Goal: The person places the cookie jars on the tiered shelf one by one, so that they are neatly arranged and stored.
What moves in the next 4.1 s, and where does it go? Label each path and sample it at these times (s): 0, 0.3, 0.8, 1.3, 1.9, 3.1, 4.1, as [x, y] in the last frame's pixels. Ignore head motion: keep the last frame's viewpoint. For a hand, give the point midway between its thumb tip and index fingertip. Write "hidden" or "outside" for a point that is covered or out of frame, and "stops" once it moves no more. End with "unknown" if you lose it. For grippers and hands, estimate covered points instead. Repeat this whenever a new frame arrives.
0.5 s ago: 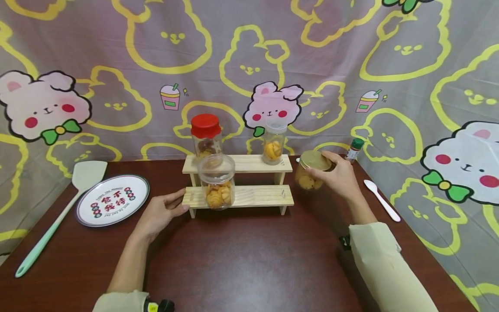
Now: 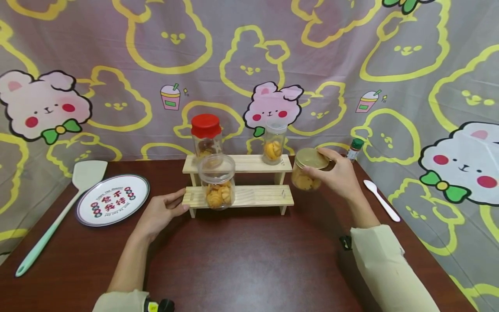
cookie jar with gold lid: [308, 170] [308, 170] [300, 170] [286, 176] [277, 181] [271, 184] hidden
right hand: [311, 158] [310, 158] [302, 159] [289, 166] [278, 171] [272, 175] unknown

